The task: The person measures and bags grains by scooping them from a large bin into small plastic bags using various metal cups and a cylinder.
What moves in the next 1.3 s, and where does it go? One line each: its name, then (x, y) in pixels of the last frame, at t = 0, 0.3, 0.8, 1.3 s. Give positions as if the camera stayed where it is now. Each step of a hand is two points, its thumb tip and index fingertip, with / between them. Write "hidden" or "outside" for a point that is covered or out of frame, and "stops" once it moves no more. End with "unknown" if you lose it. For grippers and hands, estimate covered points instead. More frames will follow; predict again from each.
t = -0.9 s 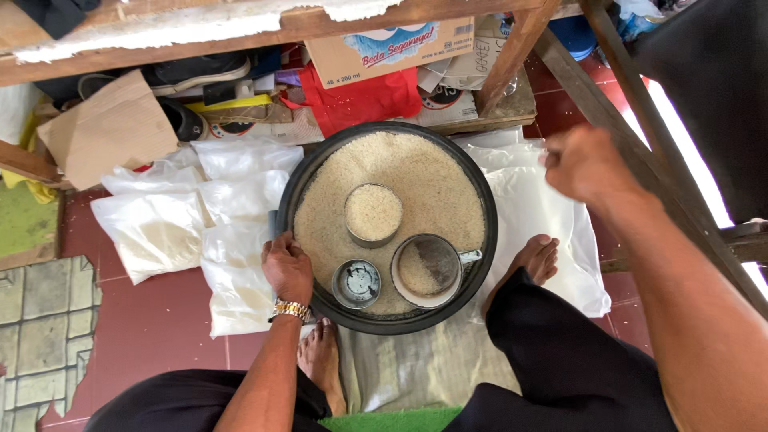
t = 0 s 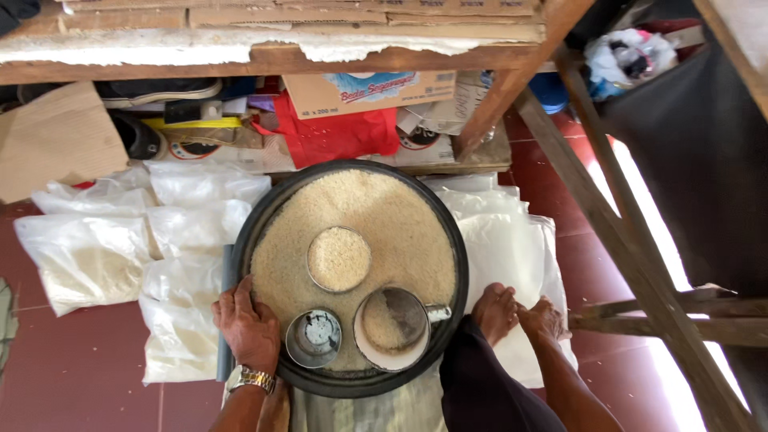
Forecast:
empty white plastic bag: (511, 282) (512, 283) (523, 296) (521, 303)
right hand: (515, 301)/(535, 307) (533, 300)/(529, 306) (549, 334)/(550, 341) (546, 335)/(559, 327)

